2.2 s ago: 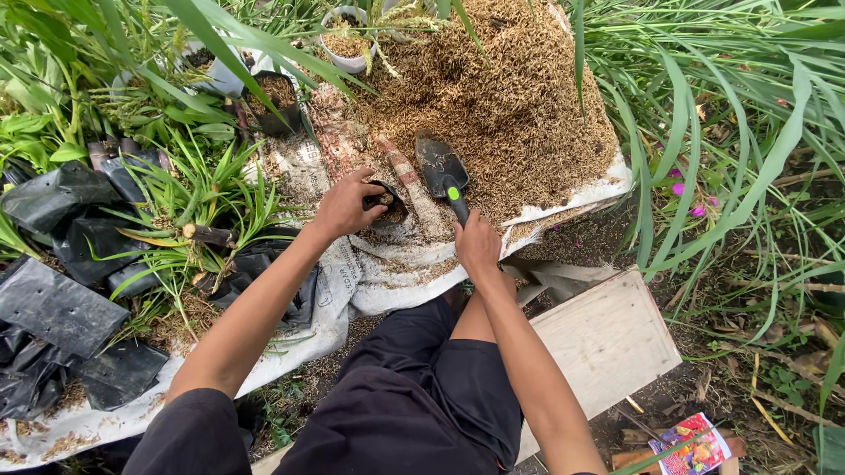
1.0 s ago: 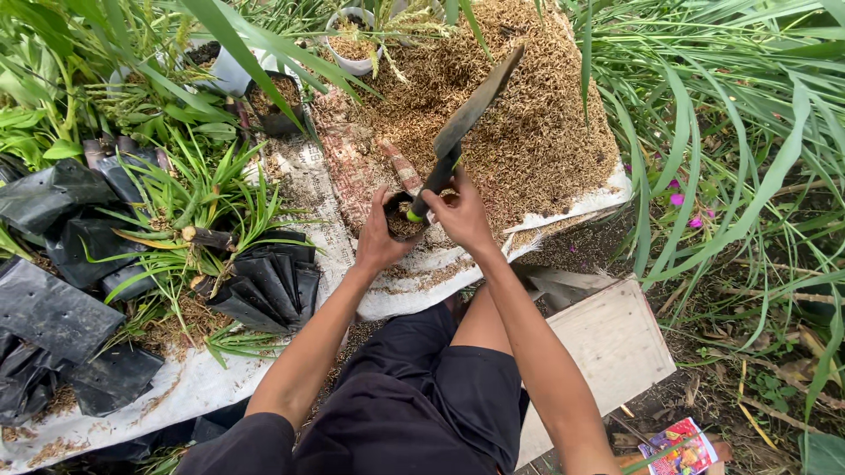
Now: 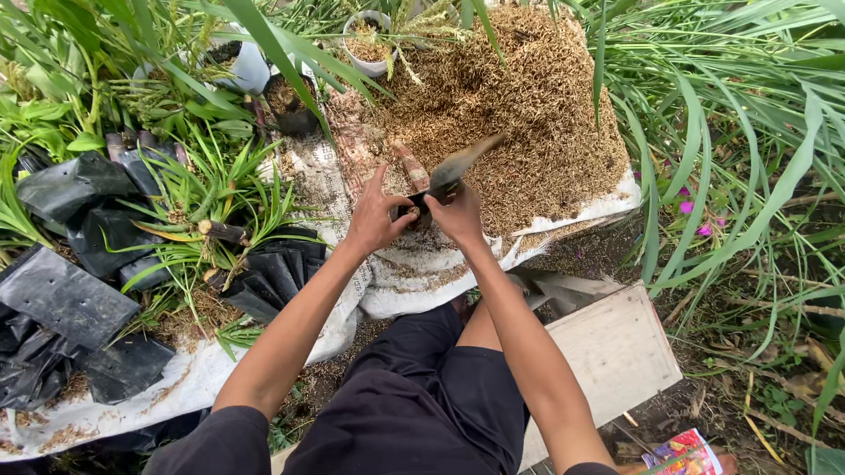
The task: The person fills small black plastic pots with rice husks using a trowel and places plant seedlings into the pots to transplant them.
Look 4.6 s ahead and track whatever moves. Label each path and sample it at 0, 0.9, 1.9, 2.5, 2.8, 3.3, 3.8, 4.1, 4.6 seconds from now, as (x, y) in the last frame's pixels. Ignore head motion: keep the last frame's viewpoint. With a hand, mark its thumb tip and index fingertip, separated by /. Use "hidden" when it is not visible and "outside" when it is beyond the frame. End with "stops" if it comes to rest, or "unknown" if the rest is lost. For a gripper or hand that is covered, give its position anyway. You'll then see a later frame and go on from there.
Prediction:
garden trowel with black and green handle: (450, 173) (428, 166) (478, 227) (452, 223) (448, 225) (447, 245) (453, 249) (460, 223) (451, 183)
left hand: (415, 216)/(412, 207) (414, 211)/(389, 203) (414, 216)/(379, 185) stops
right hand: (423, 197)/(432, 192) (399, 194)/(412, 185) (440, 220)/(445, 216) (439, 233)/(432, 226) (427, 234)/(422, 226) (419, 242)/(419, 234) (411, 245)/(423, 232) (435, 225)/(447, 212) (425, 195)/(435, 207)

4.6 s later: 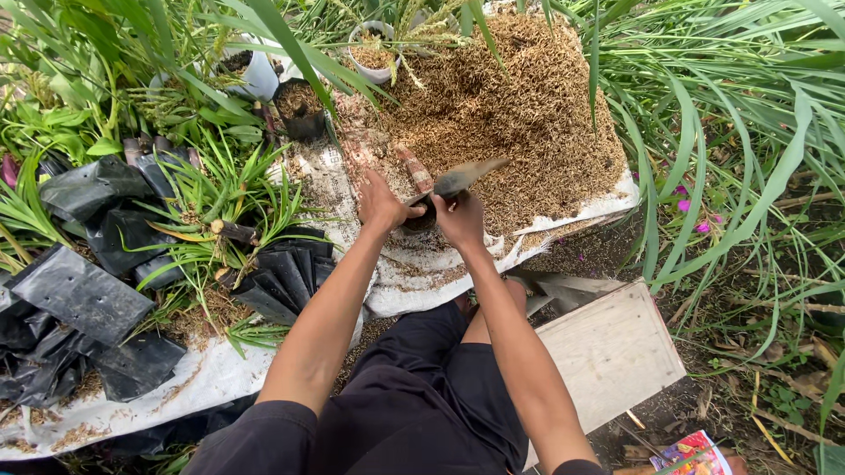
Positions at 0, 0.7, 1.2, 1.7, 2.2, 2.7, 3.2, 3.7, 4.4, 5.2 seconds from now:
garden trowel with black and green handle: (454, 182) (419, 168) (442, 165) (481, 228) (454, 225) (458, 206) (447, 186) (419, 158) (478, 198) (456, 239)
left hand: (422, 217)/(380, 183) (408, 207)/(383, 186) (418, 213)/(385, 187) (420, 215)/(381, 186) (418, 210)/(380, 188) (418, 211)/(380, 186) (419, 217)/(379, 184) (416, 220)/(380, 186) (419, 215)/(381, 185) (421, 215)/(377, 188)
right hand: (429, 194)/(439, 205) (401, 197)/(413, 202) (412, 185)/(421, 193) (444, 220)/(447, 203) (431, 235)/(435, 228) (441, 220)/(441, 219) (427, 199)/(433, 206) (402, 186)/(412, 195) (445, 205)/(451, 205) (424, 236)/(430, 223)

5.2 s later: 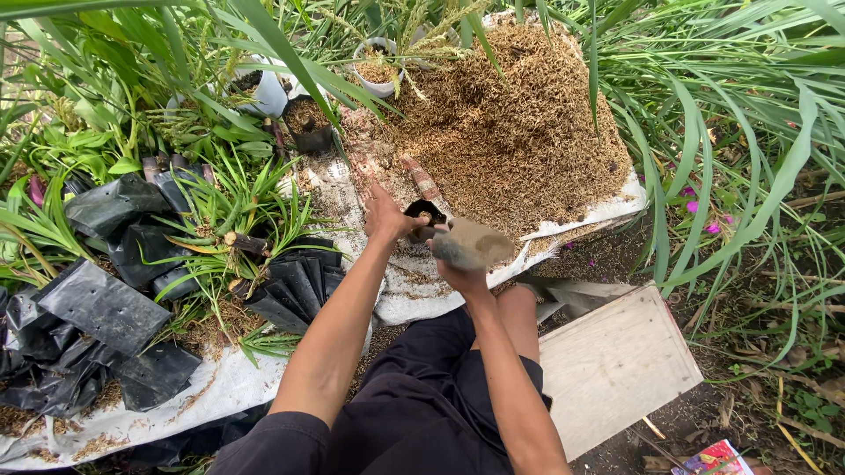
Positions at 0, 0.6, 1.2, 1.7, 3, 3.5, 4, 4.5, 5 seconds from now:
garden trowel with black and green handle: (462, 245) (451, 258) (463, 208) (439, 182) (488, 260) (456, 256) (462, 224) (577, 213) (518, 225)
left hand: (427, 223)/(383, 198) (428, 222)/(383, 193) (423, 219)/(385, 192) (421, 225)/(383, 190) (428, 220)/(387, 193) (429, 222)/(383, 194) (428, 220)/(376, 185) (424, 251)/(391, 210) (437, 248)/(403, 218)
right hand: (430, 243)/(436, 230) (425, 254)/(431, 249) (441, 217)/(450, 222) (420, 202)/(428, 209) (458, 240)/(477, 231) (431, 255)/(440, 241) (441, 232)/(451, 224) (534, 223)/(541, 225) (531, 263)/(538, 262)

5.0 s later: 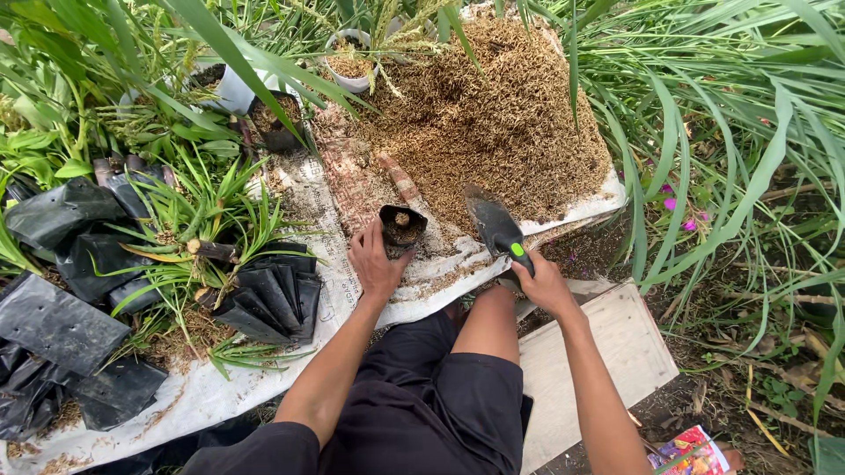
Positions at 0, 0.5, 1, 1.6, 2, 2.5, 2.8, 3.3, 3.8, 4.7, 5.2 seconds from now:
garden trowel with black and green handle: (498, 227) (458, 224) (448, 202) (447, 193) (479, 209) (467, 253) (462, 253) (459, 241) (444, 219) (476, 176) (444, 204)
left hand: (416, 251)/(380, 220) (410, 248)/(379, 220) (416, 233)/(399, 213) (415, 254)/(401, 226) (413, 252)/(399, 223) (414, 263)/(402, 227) (416, 262)/(404, 229) (422, 265)/(406, 236) (427, 272)/(409, 240) (426, 266)/(410, 230) (424, 259)/(407, 226)
right hand: (511, 266)/(518, 264) (471, 247)/(477, 254) (459, 225)/(468, 227) (460, 211)/(463, 212) (503, 234)/(507, 224) (500, 272)/(499, 260) (493, 271)/(491, 259) (494, 256)/(495, 242) (480, 233)/(483, 223) (498, 211)/(520, 200) (466, 228)/(468, 236)

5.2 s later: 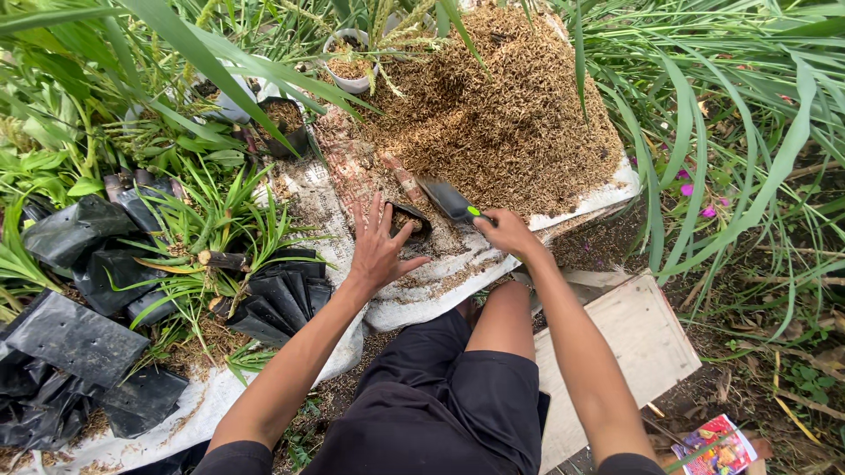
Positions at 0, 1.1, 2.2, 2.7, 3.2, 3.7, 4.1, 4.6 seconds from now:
garden trowel with black and green handle: (450, 202) (479, 213) (452, 225) (445, 227) (474, 185) (488, 220) (483, 229) (425, 290)
left hand: (432, 260)/(414, 227) (427, 258)/(411, 224) (427, 258)/(409, 224) (429, 262)/(412, 223) (426, 264)/(408, 219) (420, 236)/(408, 226) (409, 225)/(401, 223) (405, 230)/(410, 223)
right hand: (475, 225)/(476, 233) (506, 241)/(511, 232) (486, 241)/(501, 236) (470, 230)/(480, 221) (445, 203)/(456, 201) (523, 226)/(543, 246) (508, 248)/(509, 262) (452, 302)/(448, 315)

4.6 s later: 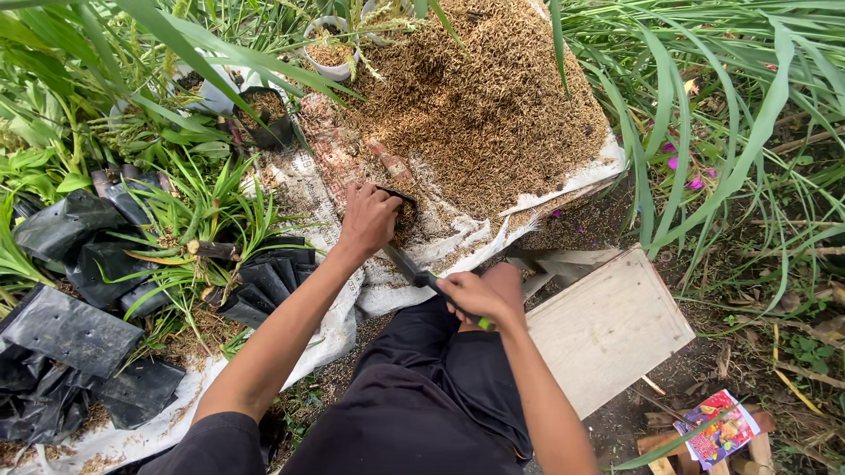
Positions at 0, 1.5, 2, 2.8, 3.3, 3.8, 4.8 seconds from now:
garden trowel with black and green handle: (415, 272) (430, 199) (481, 147) (429, 181) (409, 159) (399, 157) (438, 215)
left hand: (393, 214)/(398, 207) (395, 214)/(395, 212) (397, 215)/(396, 211) (399, 216)/(394, 212) (405, 217)/(394, 221) (399, 254)/(392, 207) (373, 253)/(395, 203)
right hand: (441, 282)/(439, 296) (462, 201)/(463, 218) (444, 182)/(452, 174) (400, 196)/(411, 204) (386, 188)/(399, 192) (376, 187)/(391, 176) (421, 224)/(415, 214)

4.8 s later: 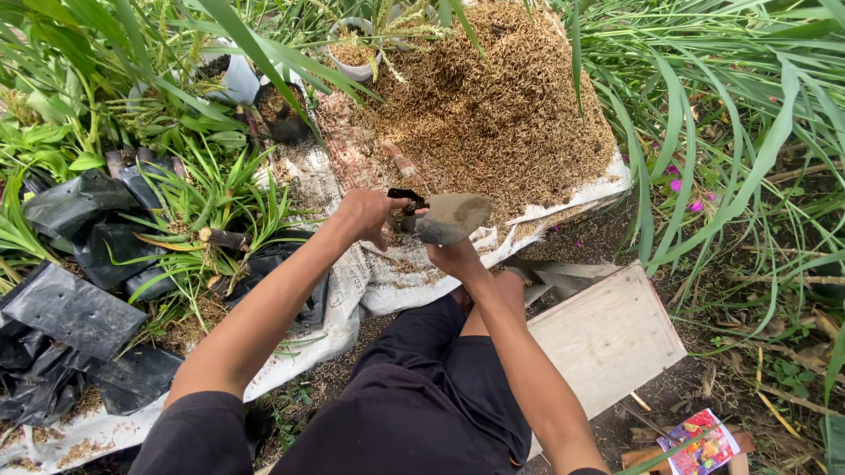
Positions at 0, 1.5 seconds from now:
garden trowel with black and green handle: (448, 219) (442, 192)
right hand: (431, 227)/(426, 216) (430, 204)/(424, 200)

